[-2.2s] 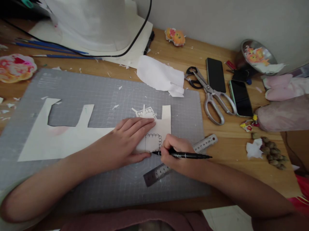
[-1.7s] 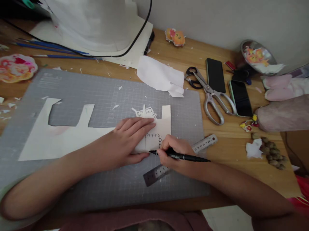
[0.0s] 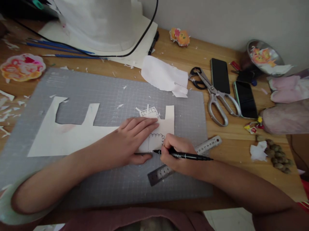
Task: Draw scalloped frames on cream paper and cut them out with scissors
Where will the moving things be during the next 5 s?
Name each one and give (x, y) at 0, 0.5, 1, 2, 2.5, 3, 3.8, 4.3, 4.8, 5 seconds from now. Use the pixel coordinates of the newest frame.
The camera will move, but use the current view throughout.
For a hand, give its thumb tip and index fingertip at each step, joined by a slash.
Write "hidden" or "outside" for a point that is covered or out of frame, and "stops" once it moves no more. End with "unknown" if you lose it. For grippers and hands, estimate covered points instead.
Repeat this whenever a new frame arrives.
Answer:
right hand: (161, 152)/(172, 154) (159, 152)/(170, 154) (157, 153)/(168, 154) (161, 150)/(170, 152) (158, 151)/(168, 152) (154, 150)/(166, 152) (157, 151)/(168, 152) (156, 148)/(167, 151) stops

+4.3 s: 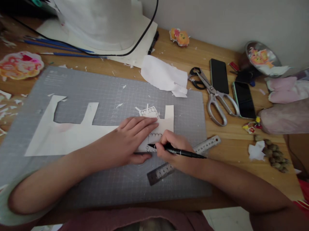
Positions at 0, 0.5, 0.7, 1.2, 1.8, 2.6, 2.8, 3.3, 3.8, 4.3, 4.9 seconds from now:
black marker pen: (178, 151) (180, 149) (179, 150) (178, 150) (180, 147) (178, 147) (180, 146) (177, 147) (177, 146) (178, 146) (203, 137)
right hand: (155, 147)/(167, 150) (158, 146)/(170, 149) (157, 146)/(168, 149) (155, 145)/(167, 148) (157, 143)/(168, 147) (155, 142)/(165, 145) (157, 141)/(166, 145) (154, 142)/(164, 145) (155, 140)/(164, 143) (156, 141)/(165, 144) (189, 122)/(185, 129)

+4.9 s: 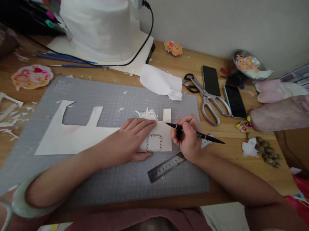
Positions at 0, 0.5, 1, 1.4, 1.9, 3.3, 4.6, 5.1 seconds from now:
cream paper sheet: (101, 135) (100, 141) (100, 141) (100, 141) (100, 141) (100, 141) (98, 135) (94, 133)
black marker pen: (196, 133) (190, 136) (215, 140) (207, 140) (205, 132) (175, 148) (191, 98) (191, 98)
black pen cap: (179, 134) (162, 138) (158, 134) (160, 141) (160, 139) (161, 148) hidden hidden
left hand: (150, 152)/(157, 125) (162, 151)/(154, 146) (155, 141)/(146, 146) (157, 146)/(149, 149) (156, 144)/(145, 150) (158, 152)/(153, 155) (137, 143)/(155, 139) (147, 149)/(147, 153)
right hand: (183, 121)/(181, 127) (183, 116)/(172, 120) (205, 122)/(193, 133) (191, 126)/(185, 137) (199, 124)/(193, 119) (180, 139)/(170, 139) (194, 88)/(187, 88) (187, 85)/(189, 82)

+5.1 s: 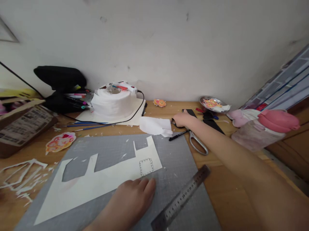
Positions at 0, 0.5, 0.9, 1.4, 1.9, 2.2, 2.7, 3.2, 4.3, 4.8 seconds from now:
cream paper sheet: (101, 181) (101, 181) (97, 185) (91, 198) (114, 190) (126, 201) (138, 189) (143, 187) (144, 186) (152, 189)
black-handled scissors: (174, 122) (171, 121) (165, 114) (169, 119) (178, 167) (172, 172) (174, 172) (173, 170) (172, 169) (169, 176)
left hand: (148, 190)/(148, 196) (148, 191)/(146, 197) (143, 174)/(143, 173) (136, 166)/(129, 160) (125, 148)/(122, 158) (140, 157)/(139, 165) (144, 162)/(142, 173) (144, 164)/(141, 178) (144, 165)/(140, 179) (149, 172)/(157, 186)
right hand: (173, 126)/(174, 122) (170, 122)/(174, 121) (163, 113)/(167, 117) (168, 116)/(165, 125) (194, 165)/(168, 181) (179, 170)/(167, 191) (180, 173)/(172, 194) (179, 172)/(170, 192) (178, 172)/(171, 192) (171, 181)/(166, 203)

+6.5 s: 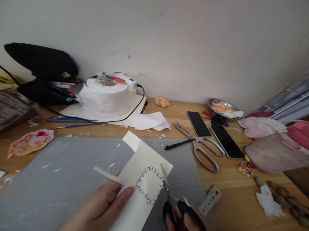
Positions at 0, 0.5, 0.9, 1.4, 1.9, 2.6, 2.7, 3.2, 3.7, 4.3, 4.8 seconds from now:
cream paper sheet: (133, 207) (121, 214) (116, 216) (106, 227) outside (126, 228) (126, 228) (130, 228) outside outside outside
black-handled scissors: hidden (179, 205) (180, 208) (182, 216) (186, 210) (180, 206) (177, 206) (172, 213) (178, 209) (180, 210) (183, 216)
left hand: (132, 189)/(131, 204) (125, 190)/(122, 203) (128, 185)/(123, 198) (130, 191)/(124, 210) (131, 190)/(127, 205) (135, 188)/(130, 208) (136, 188)/(132, 209) (141, 189)/(141, 210) (137, 190)/(129, 212) (134, 191)/(120, 216) (128, 195)/(116, 217)

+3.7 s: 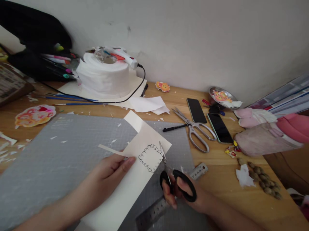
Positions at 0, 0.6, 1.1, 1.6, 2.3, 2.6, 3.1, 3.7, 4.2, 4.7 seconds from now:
cream paper sheet: (123, 187) (121, 186) (115, 188) (113, 192) (110, 197) (110, 198) (120, 198) (119, 200) (118, 197) (116, 198)
black-handled scissors: (170, 175) (172, 175) (174, 179) (175, 180) (177, 184) (177, 184) (177, 171) (176, 174) (175, 175) (175, 177)
left hand: (137, 159)/(130, 175) (134, 160)/(123, 177) (130, 162)/(119, 178) (131, 164)/(119, 179) (131, 169)/(126, 185) (131, 171)/(127, 186) (139, 164)/(135, 177) (136, 165)/(128, 183) (136, 165)/(126, 180) (133, 167)/(124, 183)
right hand: (179, 177)/(164, 195) (179, 178)/(170, 195) (179, 189)/(179, 201) (182, 189)/(182, 202) (184, 190)/(186, 203) (185, 190)/(187, 202) (184, 174)/(177, 193) (182, 176)/(176, 196) (182, 179)/(177, 196) (183, 183)/(178, 196)

